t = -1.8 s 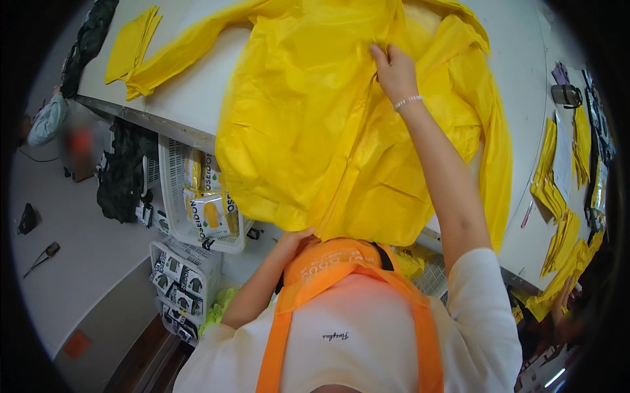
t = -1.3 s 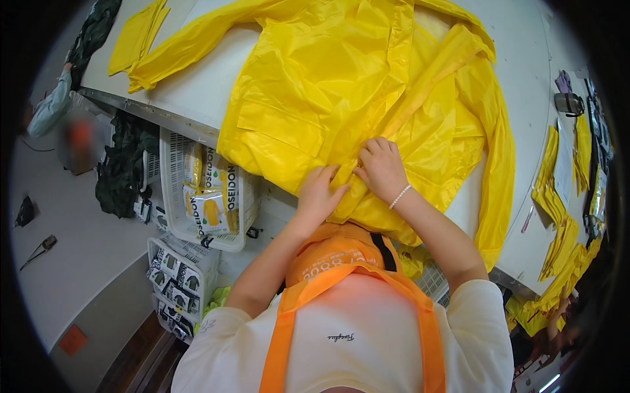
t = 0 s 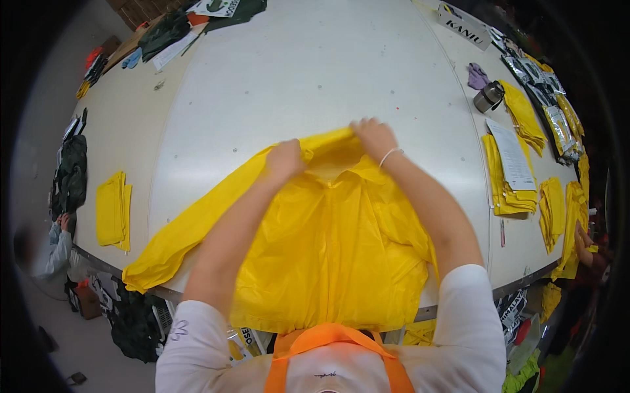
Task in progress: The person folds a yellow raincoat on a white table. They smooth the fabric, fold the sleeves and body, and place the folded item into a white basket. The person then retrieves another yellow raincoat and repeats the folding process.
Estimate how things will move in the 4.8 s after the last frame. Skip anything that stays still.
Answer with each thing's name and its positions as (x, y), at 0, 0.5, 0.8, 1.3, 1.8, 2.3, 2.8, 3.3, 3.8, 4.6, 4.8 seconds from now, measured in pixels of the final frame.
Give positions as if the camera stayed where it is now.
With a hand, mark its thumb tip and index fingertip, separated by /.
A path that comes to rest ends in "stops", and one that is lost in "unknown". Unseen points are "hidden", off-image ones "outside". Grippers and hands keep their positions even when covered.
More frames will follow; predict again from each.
yellow raincoat: (330, 236) (335, 211) (330, 219) (330, 220) (333, 222) (358, 227) (342, 219) (336, 215) stops
pink thread snips: (502, 233) (502, 233) (502, 233) (502, 233) (502, 233) (502, 233) (505, 227) (357, 167) (376, 160) (460, 185) (460, 185)
left hand: (305, 161)/(294, 153) (319, 122)/(315, 128) (307, 124)/(305, 129) (309, 126)/(305, 130) (344, 156)/(337, 148) (330, 138)/(323, 155) (340, 146)/(334, 155) (347, 144)/(340, 154) (334, 136)/(330, 142) (312, 111)/(308, 109) (321, 136)/(313, 135)
right hand: (366, 134)/(363, 127) (356, 116)/(355, 109) (332, 200)/(335, 185) (335, 192)/(335, 183) (336, 189)/(334, 183) (464, 189)/(464, 184) (499, 226)/(503, 226) (352, 175)/(357, 166) (377, 167)/(381, 162) (368, 108)/(375, 111) (359, 133)/(363, 128)

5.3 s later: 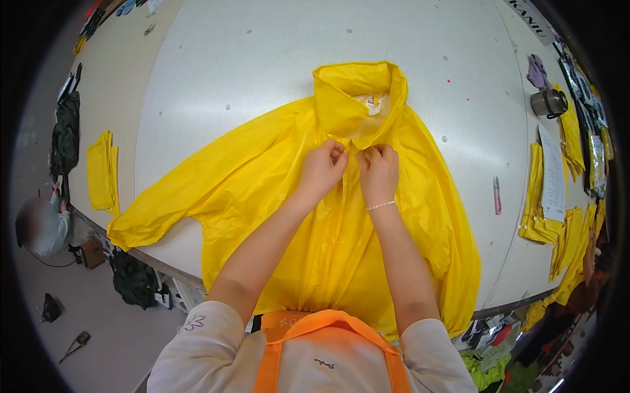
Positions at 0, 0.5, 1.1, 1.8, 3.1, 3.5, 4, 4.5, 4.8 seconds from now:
yellow raincoat: (340, 221) (346, 223) (344, 222) (337, 216) (329, 213) (333, 215) (331, 216) (344, 217) (342, 218)
pink thread snips: (497, 196) (497, 196) (497, 196) (497, 196) (362, 144) (376, 151) (361, 152) (440, 160) (481, 189)
left hand: (345, 154)/(342, 154) (352, 157)/(348, 158) (357, 155)/(353, 155) (335, 137)/(323, 135) (343, 118)/(337, 120) (337, 116)/(334, 118) (339, 117)/(339, 117) (321, 127)/(310, 117) (353, 222)/(332, 212)
right hand: (360, 158)/(368, 148) (363, 156)/(366, 152) (366, 154)/(366, 151) (360, 148)/(360, 144) (346, 138)/(355, 137) (362, 145)/(367, 142) (352, 155)/(364, 147) (434, 159)/(440, 156) (487, 187)/(493, 188)

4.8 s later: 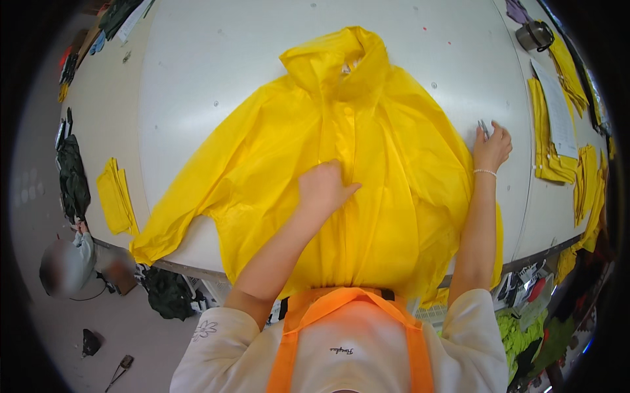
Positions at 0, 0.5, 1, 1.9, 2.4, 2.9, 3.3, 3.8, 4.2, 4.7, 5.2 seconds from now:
yellow raincoat: (345, 182) (343, 205) (345, 202) (343, 191) (335, 164) (341, 160) (346, 152) (345, 162) (346, 178) stops
left hand: (358, 185)/(335, 179) (340, 201)/(338, 201) (340, 201)/(345, 200) (250, 217)/(227, 201) (330, 180)/(318, 169) (343, 175)/(338, 172) (339, 181)/(344, 175) (338, 235)/(328, 211) (335, 243)/(328, 234) (342, 232)/(338, 224) (343, 231)/(341, 224)
right hand: (489, 127)/(496, 127) (354, 204)/(358, 202) (346, 205)/(349, 199) (418, 200)/(439, 181) (347, 187)/(358, 178) (351, 172)/(353, 170) (345, 172)/(352, 176) (338, 157)/(345, 161) (353, 236)/(362, 231) (350, 228)/(351, 226) (352, 226)/(352, 224)

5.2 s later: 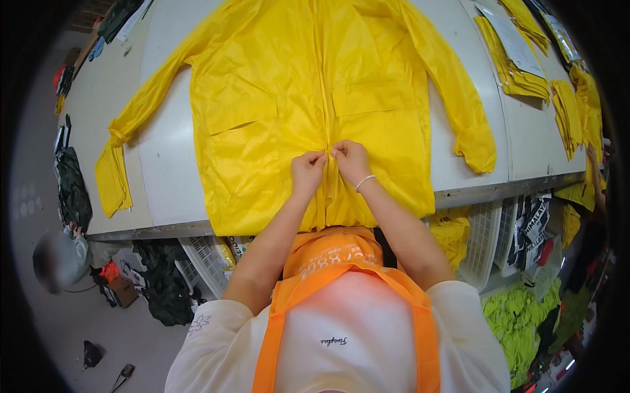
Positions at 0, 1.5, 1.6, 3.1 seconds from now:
yellow raincoat: (320, 93) (317, 92) (317, 90) (320, 79)
left hand: (325, 157)/(323, 153) (326, 197)/(324, 195) (326, 197)/(325, 196) (315, 197)/(315, 194)
right hand: (333, 151)/(333, 150) (335, 193)/(336, 191) (335, 194)/(337, 193) (324, 206)/(328, 203)

